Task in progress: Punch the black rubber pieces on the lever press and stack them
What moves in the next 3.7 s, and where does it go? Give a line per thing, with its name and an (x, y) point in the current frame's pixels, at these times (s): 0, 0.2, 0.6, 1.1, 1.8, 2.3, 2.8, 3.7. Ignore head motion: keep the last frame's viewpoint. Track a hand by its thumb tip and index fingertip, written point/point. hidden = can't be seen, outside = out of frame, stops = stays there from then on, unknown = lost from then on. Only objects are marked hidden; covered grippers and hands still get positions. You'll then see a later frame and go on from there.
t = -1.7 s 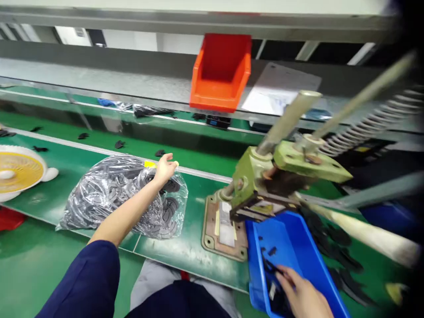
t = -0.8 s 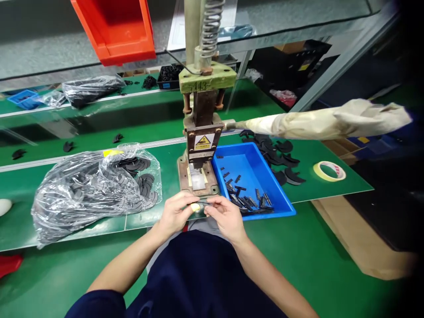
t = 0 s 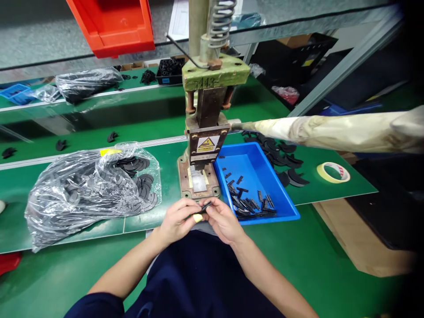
press lever with taped handle: (331, 133) (331, 133) (331, 133) (331, 133) (302, 141) (250, 176) (249, 173) hidden
small black plastic strip: (205, 208) (203, 212) (200, 200) hidden hidden hidden hidden hidden
curved black rubber piece: hidden hidden hidden hidden hidden hidden (146, 177) (194, 176)
left hand: (199, 215)/(203, 210) (196, 210)/(202, 203) (192, 197)/(197, 195) (189, 174)/(192, 175) (185, 179)/(196, 175) (170, 178)/(177, 174) (146, 179)/(153, 177) (192, 175)/(182, 168)
right hand: (206, 207)/(204, 205) (205, 209)/(201, 209) (205, 201)/(204, 204) (224, 205)/(221, 210) (359, 175)/(325, 172) (253, 214)/(256, 223) (249, 212)/(252, 220) unknown

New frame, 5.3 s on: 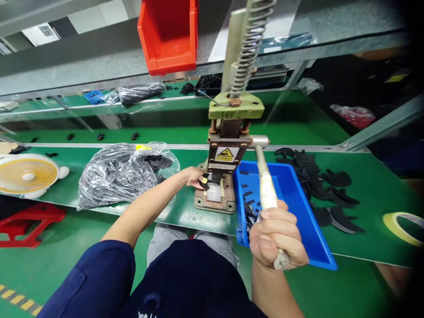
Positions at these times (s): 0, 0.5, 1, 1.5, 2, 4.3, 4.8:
curved black rubber piece: (203, 184) (196, 189) (196, 184) (196, 184) (196, 184) hidden (212, 187)
curved black rubber piece: hidden hidden (163, 186) (167, 177) (166, 177) hidden (209, 179)
left hand: (209, 183)/(206, 177) (208, 177)/(205, 176) (161, 202)/(164, 197) (167, 183)/(166, 181) (173, 181)/(169, 179) unknown

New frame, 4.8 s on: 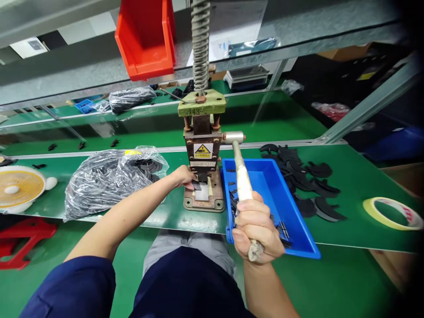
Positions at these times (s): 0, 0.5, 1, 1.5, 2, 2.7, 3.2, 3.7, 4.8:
press lever with taped handle: (244, 184) (250, 178) (327, 137) stops
curved black rubber piece: (197, 185) (189, 185) (171, 186) (168, 206) (172, 204) (156, 150) hidden hidden hidden
curved black rubber piece: (197, 178) (194, 177) (183, 183) (184, 202) (189, 200) (165, 149) hidden hidden hidden
small black plastic strip: hidden hidden hidden hidden hidden hidden hidden (240, 203) (204, 217)
left hand: (198, 180)/(196, 177) (200, 181)/(195, 177) (184, 189)/(183, 180) (182, 208)/(187, 198) (182, 208)/(187, 200) (163, 156)/(163, 155) unknown
right hand: (234, 225)/(239, 235) (236, 222)/(249, 222) (217, 187)/(225, 176) (184, 215)/(183, 218) (186, 214)/(185, 217) (234, 213)/(239, 209) unknown

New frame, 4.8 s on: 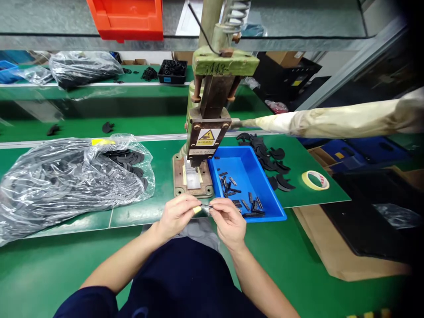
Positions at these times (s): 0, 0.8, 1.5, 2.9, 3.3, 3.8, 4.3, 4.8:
press lever with taped handle: (331, 121) (331, 121) (331, 121) (330, 126) (252, 162) (245, 169) stops
small black plastic strip: (205, 206) (204, 202) (198, 203) (188, 167) (187, 167) hidden hidden hidden
left hand: (197, 208)/(203, 206) (195, 206)/(201, 203) (190, 202)/(197, 200) (181, 173)/(190, 172) (181, 175)/(190, 173) (138, 172)/(135, 163) (123, 158)/(119, 158) (125, 153)/(119, 149)
right hand: (211, 211)/(212, 207) (210, 207)/(212, 203) (199, 201)/(194, 198) (304, 164)/(347, 120) (258, 194)/(260, 207) (248, 205)/(250, 213) (248, 202)/(249, 212) (250, 202)/(250, 212)

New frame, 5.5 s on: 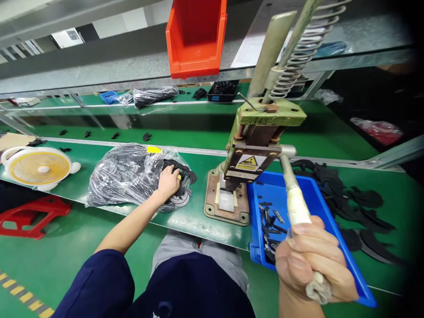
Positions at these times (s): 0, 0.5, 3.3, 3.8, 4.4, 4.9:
press lever with taped handle: (296, 203) (299, 204) (307, 206) (305, 206) (303, 203) (298, 205)
curved black rubber piece: hidden (192, 175) hidden (222, 192) (220, 191) (217, 188)
left hand: (178, 177)/(180, 170) (188, 172)/(193, 173) unknown
right hand: (292, 247)/(294, 261) (287, 245)/(293, 261) (290, 252)/(303, 273) (284, 248)/(300, 268) stops

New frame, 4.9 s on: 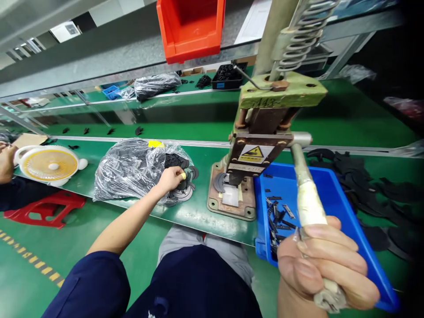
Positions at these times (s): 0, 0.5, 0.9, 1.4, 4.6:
press lever with taped handle: (309, 201) (310, 202) (311, 202) (311, 202) (389, 217)
curved black rubber piece: hidden (183, 184) (187, 182) (179, 176) (222, 178)
left hand: (185, 177)/(186, 177) (183, 199)/(185, 195) (188, 187)/(189, 186) (178, 180)/(177, 178) (228, 184)/(224, 178)

